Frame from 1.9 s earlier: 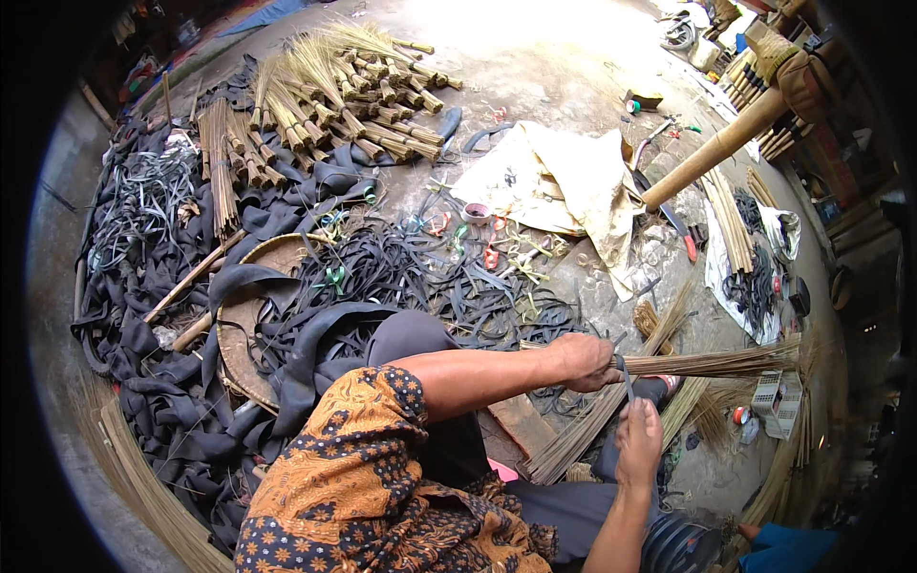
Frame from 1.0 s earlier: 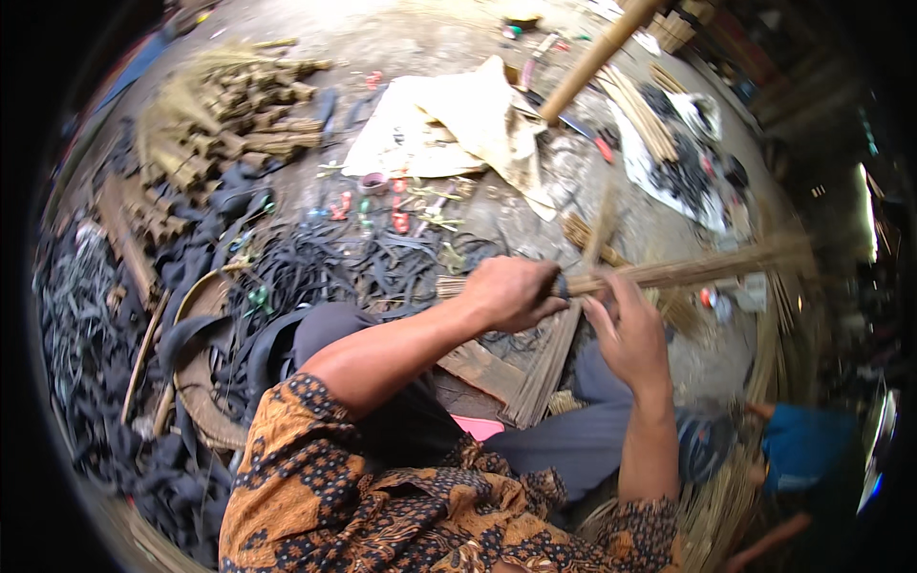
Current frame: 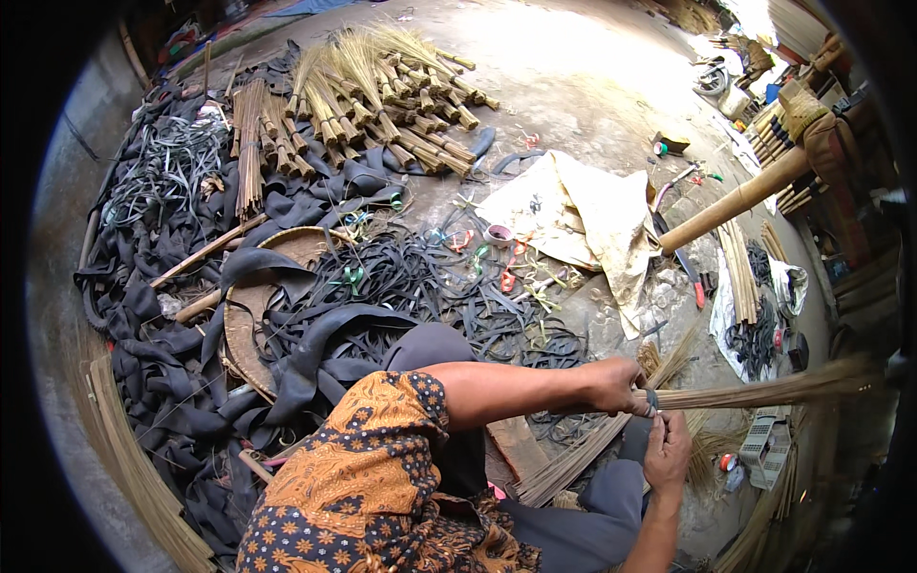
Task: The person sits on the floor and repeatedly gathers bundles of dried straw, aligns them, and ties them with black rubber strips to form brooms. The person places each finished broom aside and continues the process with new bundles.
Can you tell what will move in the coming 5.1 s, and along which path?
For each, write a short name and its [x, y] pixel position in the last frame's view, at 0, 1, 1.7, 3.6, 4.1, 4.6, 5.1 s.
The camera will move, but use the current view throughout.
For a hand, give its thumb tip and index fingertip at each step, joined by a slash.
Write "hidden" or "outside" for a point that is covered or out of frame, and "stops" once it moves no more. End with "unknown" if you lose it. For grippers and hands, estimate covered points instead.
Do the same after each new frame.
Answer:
brown straw bundle: [709, 397] [737, 357] [688, 372] hidden hidden hidden hidden
black rubber strip: [653, 401] [651, 380] [623, 457] hidden hidden hidden hidden
brown straw bundle: [598, 441] [598, 441] [598, 441] [603, 409] [645, 335] [626, 368] [654, 397]
left hand: [646, 413]/[639, 402] [651, 389]/[647, 375] [706, 417]/[692, 415] [554, 278]/[551, 282] [645, 406]/[633, 388] [632, 457]/[610, 463] [636, 450]/[639, 423]
right hand: [658, 419]/[656, 423] [659, 401]/[670, 400] [562, 471]/[564, 466] [552, 439]/[565, 442] [579, 422]/[587, 411] [546, 438]/[552, 430] [595, 436]/[594, 429]

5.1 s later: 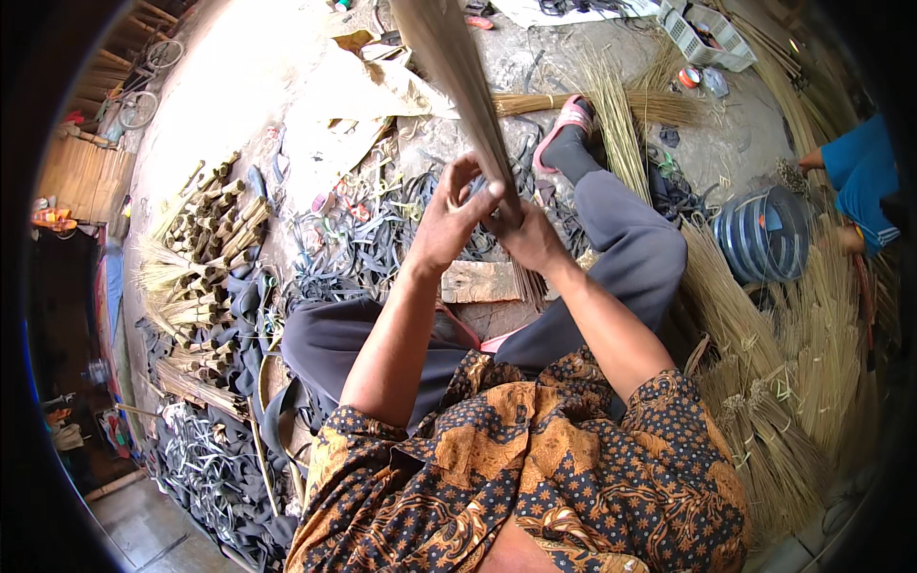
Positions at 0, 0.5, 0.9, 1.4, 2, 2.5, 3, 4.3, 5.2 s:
brown straw bundle: [484, 136] [514, 126] [521, 107] [539, 99] [422, 99] [427, 68] [460, 88] [508, 96] [490, 119]
black rubber strip: hidden hidden hidden hidden hidden hidden [446, 160] [460, 197] [439, 183]
left hand: [501, 195]/[491, 170] [537, 252]/[530, 254] [520, 251]/[511, 259] [509, 244]/[493, 235] [436, 178]/[413, 193] [421, 184]/[406, 187] [426, 172]/[407, 168] [480, 224]/[473, 219] [456, 187]/[448, 182]
right hand: [489, 221]/[488, 216] [478, 162]/[467, 161] [483, 164]/[476, 168] [482, 155]/[476, 164] [507, 215]/[513, 221] [472, 224]/[476, 232] [463, 179]/[458, 186] [484, 182]/[486, 168] [433, 178]/[445, 193]

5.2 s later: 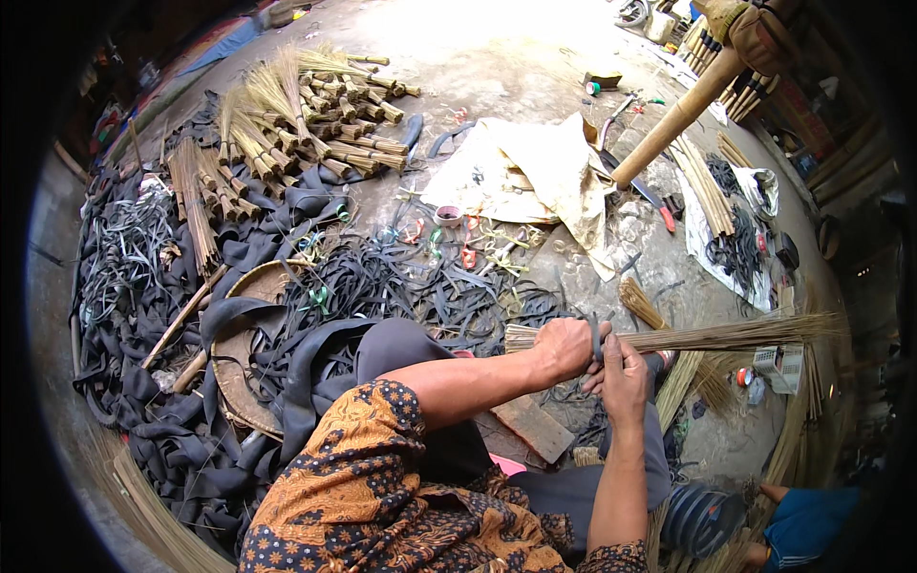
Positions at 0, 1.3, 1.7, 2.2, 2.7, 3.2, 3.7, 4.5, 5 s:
brown straw bundle: [666, 340] [690, 357] [664, 337] [684, 305] [692, 354] [689, 325] [680, 327] [671, 320] [713, 378]
black rubber strip: [595, 338] [604, 358] [604, 346] [608, 357] [606, 362] [604, 355] [602, 348] [608, 348] [612, 384]
left hand: [596, 349]/[592, 338] [593, 371]/[581, 361] [588, 346]/[589, 334] [595, 351]/[592, 335] [608, 387]/[587, 365] [585, 346]/[576, 337] [598, 362]/[579, 341] [610, 339]/[582, 336] [629, 394]/[615, 400]
right hand: [607, 339]/[598, 352] [622, 359]/[618, 358] [618, 356]/[601, 361] [621, 406]/[615, 411] [621, 380]/[617, 384] [599, 324]/[599, 324] [614, 361]/[604, 358] [608, 398]/[602, 404] [625, 386]/[628, 378]

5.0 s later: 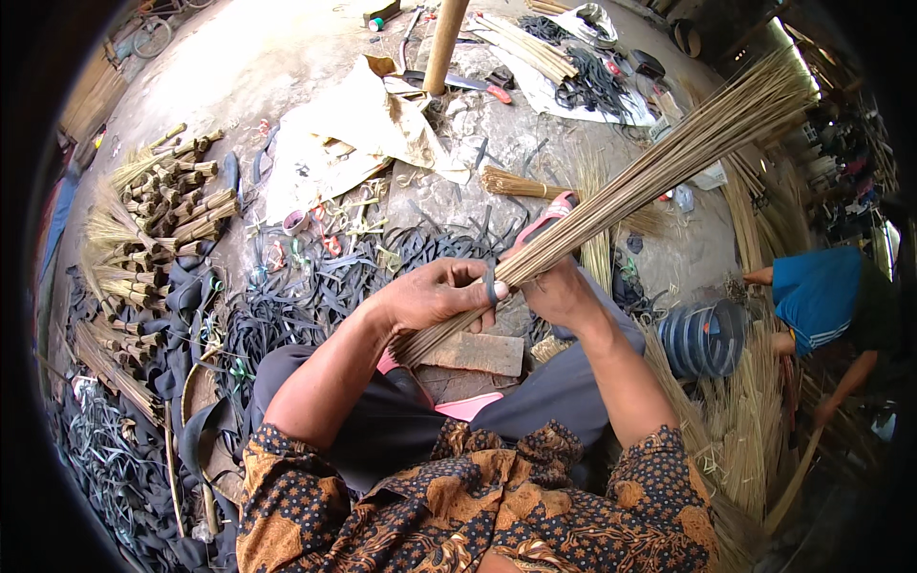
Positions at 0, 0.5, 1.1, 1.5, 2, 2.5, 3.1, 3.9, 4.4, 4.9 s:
brown straw bundle: [595, 218] [576, 206] [507, 143] [507, 140] [468, 154] [466, 197] [386, 220] [416, 156] [63, 230] hidden
black rubber strip: [490, 285] [474, 261] [468, 227] [471, 231] [483, 267] [499, 312] hidden hidden hidden hidden
left hand: [505, 288]/[502, 299] [480, 279]/[467, 262] [479, 229]/[475, 231] [480, 233]/[474, 233] [506, 225]/[481, 195] [505, 165]/[496, 199] [458, 314]/[446, 316] [455, 289]/[440, 280] [107, 276]/[117, 278] [378, 140]/[383, 151]
right hand: [510, 277]/[508, 267] [490, 255]/[499, 245] [489, 249]/[498, 243] [493, 239]/[501, 229] [457, 296]/[459, 285] [494, 357]/[470, 333] [523, 324]/[516, 327] [518, 335]/[519, 336] [516, 334]/[519, 334] [526, 338]/[530, 338]

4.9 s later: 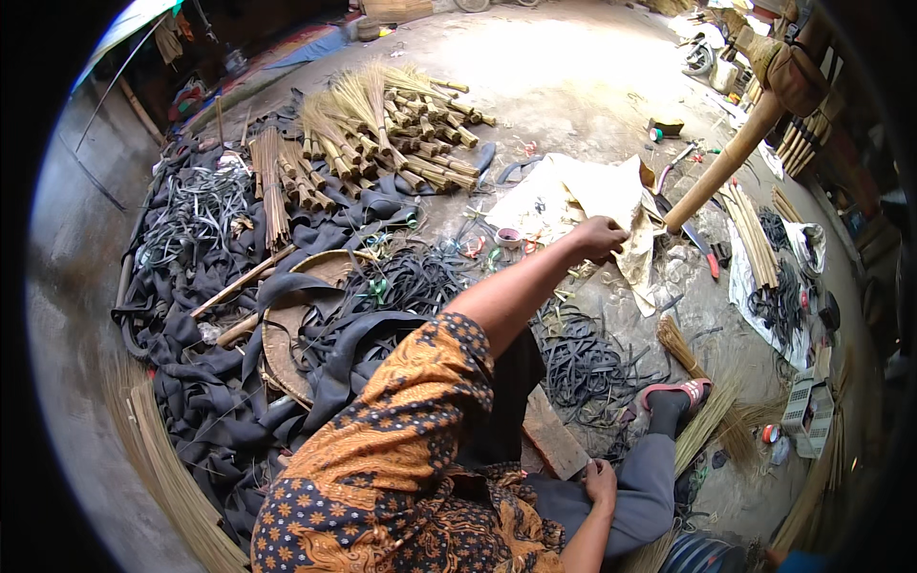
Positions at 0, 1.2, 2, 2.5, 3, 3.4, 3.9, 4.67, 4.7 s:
greenish straw bundle: hidden hidden outside outside [748, 455] [761, 423] [715, 479] [650, 363] [640, 377]
left hand: [625, 236]/[620, 246] [621, 283]/[612, 283] [620, 285]/[611, 285] [655, 316]/[652, 312] [756, 475]/[745, 478] [744, 452]/[729, 447] [628, 435]/[642, 420] [611, 419]/[603, 419] [604, 427]/[596, 428]
right hand: [592, 461]/[593, 465] outside outside outside [637, 529]/[637, 509] [674, 460]/[688, 449] [753, 500]/[753, 488] [627, 407]/[614, 406] [619, 412]/[605, 412]

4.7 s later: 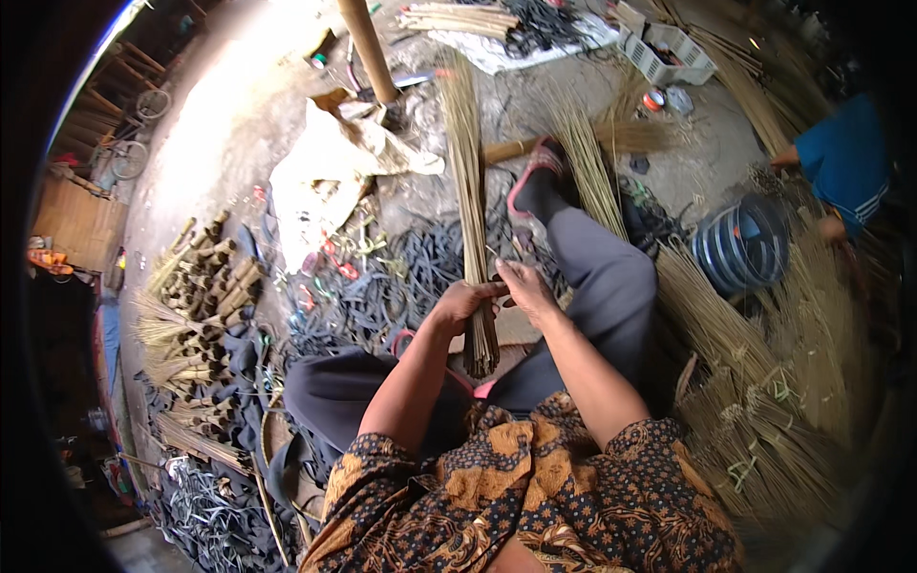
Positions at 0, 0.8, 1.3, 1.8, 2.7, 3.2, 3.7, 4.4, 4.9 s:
greenish straw bundle: [471, 222] [494, 253] [493, 252] [480, 249] [441, 183] [550, 181] [459, 199] [397, 202] [402, 188]
thin bunch of greenish straw: hidden hidden hidden [532, 251] [602, 187] stops
left hand: [500, 285]/[498, 292] [504, 310]/[507, 311] [501, 308]/[506, 310] [494, 307]/[490, 314] [476, 271]/[463, 284] [529, 282]/[526, 265] [506, 295]/[501, 271] [460, 225]/[468, 247] [486, 242]/[479, 261]
right hand: [495, 261]/[491, 272] [499, 296]/[500, 297] [497, 297]/[497, 298] [516, 271]/[522, 281] [651, 241]/[674, 234] [504, 192]/[498, 191] [458, 276]/[454, 259] [485, 326]/[508, 270] [476, 329]/[473, 306]

